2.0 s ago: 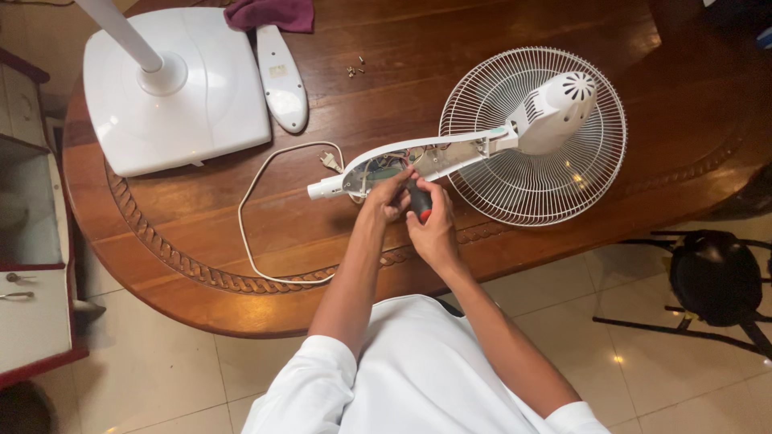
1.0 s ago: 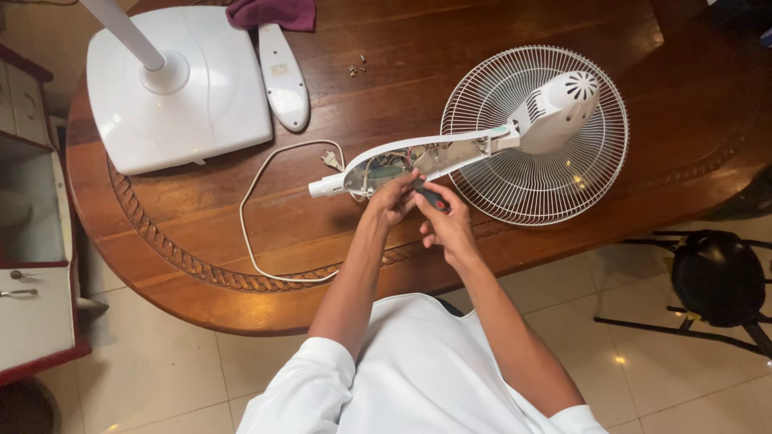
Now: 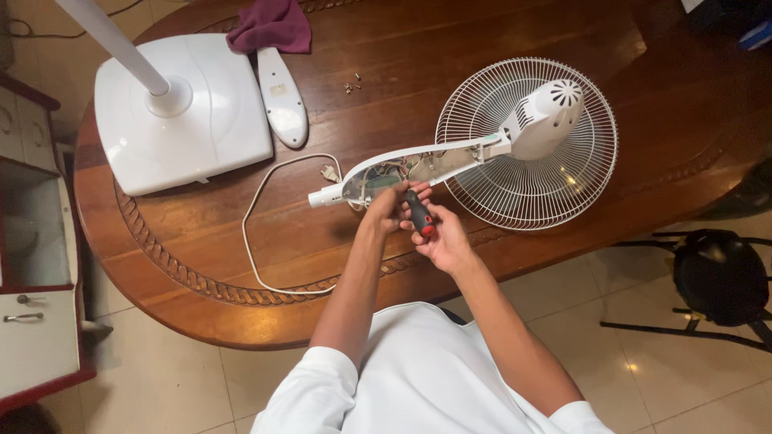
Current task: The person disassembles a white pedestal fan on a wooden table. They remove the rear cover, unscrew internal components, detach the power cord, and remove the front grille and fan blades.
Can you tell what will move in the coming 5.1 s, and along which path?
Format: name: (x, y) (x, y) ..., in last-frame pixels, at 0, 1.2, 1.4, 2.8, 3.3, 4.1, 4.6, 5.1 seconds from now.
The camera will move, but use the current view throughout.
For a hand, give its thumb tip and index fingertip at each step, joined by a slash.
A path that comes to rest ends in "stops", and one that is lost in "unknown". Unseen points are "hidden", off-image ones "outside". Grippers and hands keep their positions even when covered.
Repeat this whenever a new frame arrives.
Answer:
black and red screwdriver: (415, 207) (404, 216) (410, 215) (395, 231) (388, 236) (376, 256) (352, 291) (323, 246)
left hand: (408, 181)/(418, 183) (402, 182)/(409, 189) (408, 179)/(410, 187) (396, 189)/(397, 194) (394, 193)/(393, 199) (394, 232)/(389, 238) (356, 258)/(357, 266) (326, 209)/(325, 217)
right hand: (427, 204)/(415, 211) (413, 214)/(413, 221) (413, 210)/(409, 220) (404, 168)/(401, 173) (412, 184)/(410, 185) (417, 200)/(409, 208) (462, 227)/(459, 237) (449, 204)/(445, 208)

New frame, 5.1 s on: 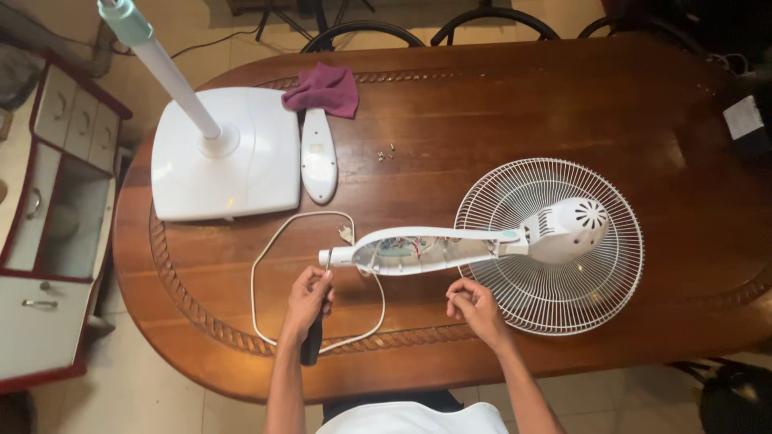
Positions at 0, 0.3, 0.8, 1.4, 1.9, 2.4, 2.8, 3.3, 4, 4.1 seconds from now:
black and red screwdriver: (318, 311) (310, 254) (339, 222) (366, 208) (371, 207) (371, 205) (369, 203) (368, 204) (367, 207) (366, 197)
left hand: (330, 274)/(328, 282) (318, 208)/(319, 217) (345, 182)/(352, 188) (362, 165)/(366, 172) (364, 161)/(367, 172) (367, 163)/(366, 171) (366, 156)/(366, 168) (365, 156)/(364, 169) (361, 158)/(365, 168) (357, 154)/(364, 160)
right hand: (453, 295)/(448, 298) (440, 247)/(435, 246) (429, 209)/(430, 208) (411, 158)/(414, 157) (394, 156)/(398, 155) (387, 153)/(391, 152) (385, 149)/(389, 148) (384, 147)/(389, 145) (387, 171)/(392, 156) (396, 176)/(399, 165)

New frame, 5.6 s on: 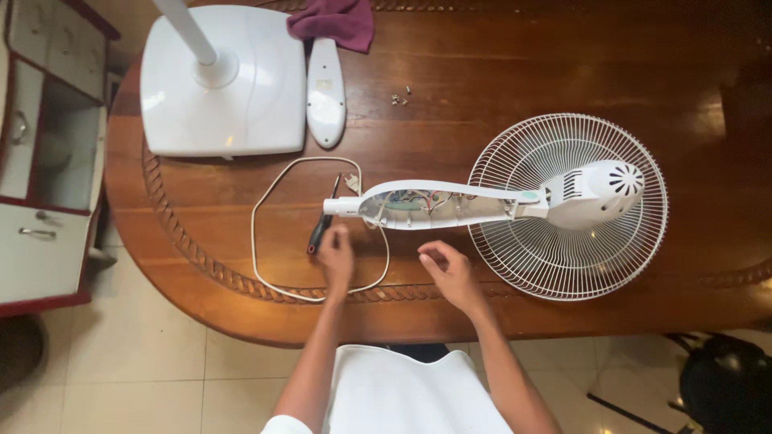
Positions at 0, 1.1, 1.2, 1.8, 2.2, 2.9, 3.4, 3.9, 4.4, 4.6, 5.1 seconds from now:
white power cord with plug: (253, 213) (261, 228) (261, 224) (259, 217) (258, 222) (262, 230) (265, 218) stops
push-button switch assembly with wires: (404, 204) (404, 204) (404, 204) (404, 204) (404, 204) (404, 204) (404, 204) (413, 209) (419, 243) (420, 261) (449, 284)
left hand: (342, 229)/(342, 228) (383, 229)/(385, 236) (383, 232)/(387, 237) (389, 235)/(389, 244) (391, 247)/(389, 249) (412, 262)/(408, 246) (394, 223)/(390, 205) (396, 209)/(395, 209) (414, 257)/(406, 241) (425, 275)/(410, 259) (481, 269)/(473, 253)
right hand: (423, 259)/(421, 252) (395, 251)/(385, 209) (392, 244)/(382, 202) (396, 242)/(378, 202) (394, 244)/(376, 207) (444, 263)/(465, 214) (453, 245)/(456, 227) (440, 237)/(443, 226) (447, 242)/(459, 238) (445, 252)/(444, 240) (467, 285)/(470, 261)

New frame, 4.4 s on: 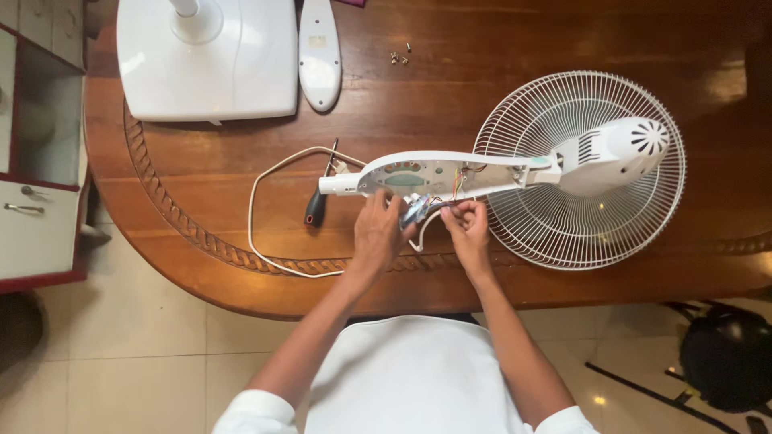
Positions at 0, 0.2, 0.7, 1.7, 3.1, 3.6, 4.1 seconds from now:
black and red screwdriver: (321, 192) (321, 192) (321, 192) (321, 192) (433, 271) (591, 327) (656, 325)
push-button switch assembly with wires: (415, 211) (417, 232) (452, 257) (467, 235) (470, 225) stops
left hand: (411, 225)/(401, 208) (422, 244)/(406, 228) (481, 236)/(472, 219) (311, 257)/(314, 252) (409, 306)/(411, 284) (586, 375)/(574, 343) (663, 307)/(652, 302)
right hand: (444, 209)/(457, 204) (443, 219)/(442, 207) (466, 253)/(469, 228) (477, 236)/(493, 221) (481, 288)/(443, 270) (588, 341)/(587, 333) (671, 337)/(665, 331)

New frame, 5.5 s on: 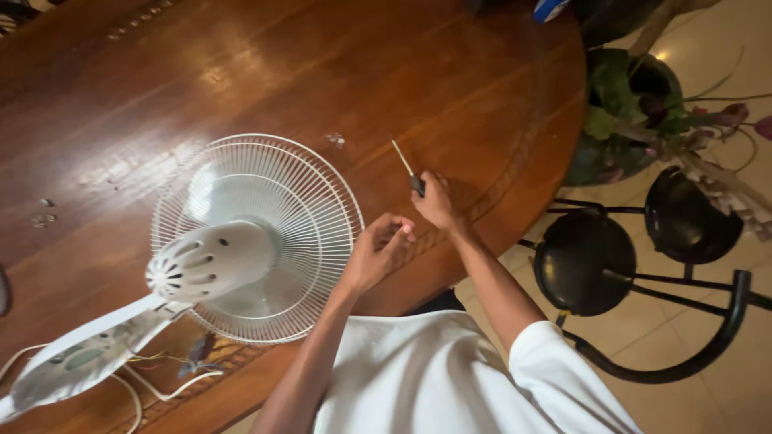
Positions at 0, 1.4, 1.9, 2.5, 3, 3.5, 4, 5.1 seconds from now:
black and red screwdriver: (415, 181) (392, 206) stops
white fan head with neck and grille: (193, 289) (193, 266) (180, 258) (189, 263) (180, 277) (78, 300) (56, 293) (98, 280)
left hand: (408, 230)/(409, 230) (89, 338)/(105, 325) (82, 266)/(97, 256) (125, 279)/(159, 279) (126, 298)/(157, 293) (107, 324)/(109, 291) (87, 284)/(55, 270) outside/(27, 263)
right hand: (415, 190)/(423, 186) (293, 154)/(292, 143) (274, 129)/(284, 130) (239, 115)/(265, 130) (233, 116)/(251, 133) (149, 162)/(168, 141) (197, 217)/(203, 209) (256, 264)/(251, 255)

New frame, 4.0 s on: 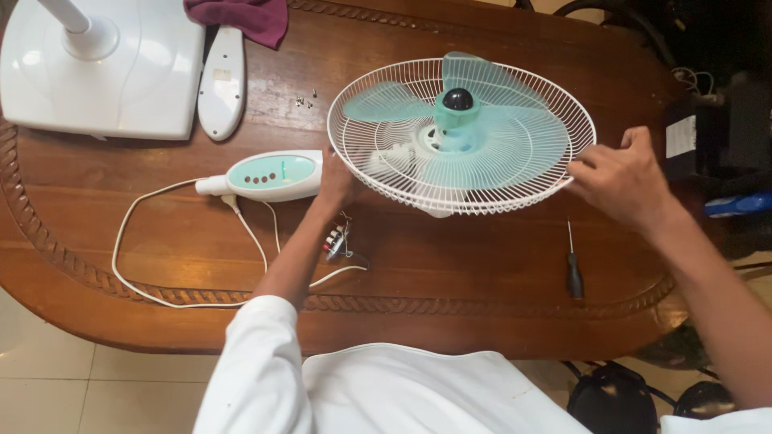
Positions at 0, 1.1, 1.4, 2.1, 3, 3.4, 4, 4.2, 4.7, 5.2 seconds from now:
white fan head with neck and grille: (404, 163) (418, 171) (411, 177) (419, 181) stops
round black blade cap: (457, 100) (457, 100) (457, 100) (457, 100) (457, 100) (502, 232) (483, 221) (480, 216) (477, 216) (473, 220)
left hand: (377, 171)/(375, 147) (344, 128)/(353, 131) (334, 150)/(338, 141) (346, 198)/(336, 172) (444, 246)/(434, 223) (475, 215)/(458, 189) (472, 218)/(463, 187) (469, 213)/(459, 195) (462, 205)/(460, 192) (462, 202)/(460, 188)
right hand: (561, 175)/(577, 172) (544, 235)/(550, 226) (588, 213)/(590, 198) (555, 206)/(554, 204) (520, 240)/(542, 230) (467, 230)/(471, 235) (452, 226)/(481, 218) (454, 229)/(480, 219) (474, 217)/(485, 223) (468, 231)/(483, 234)

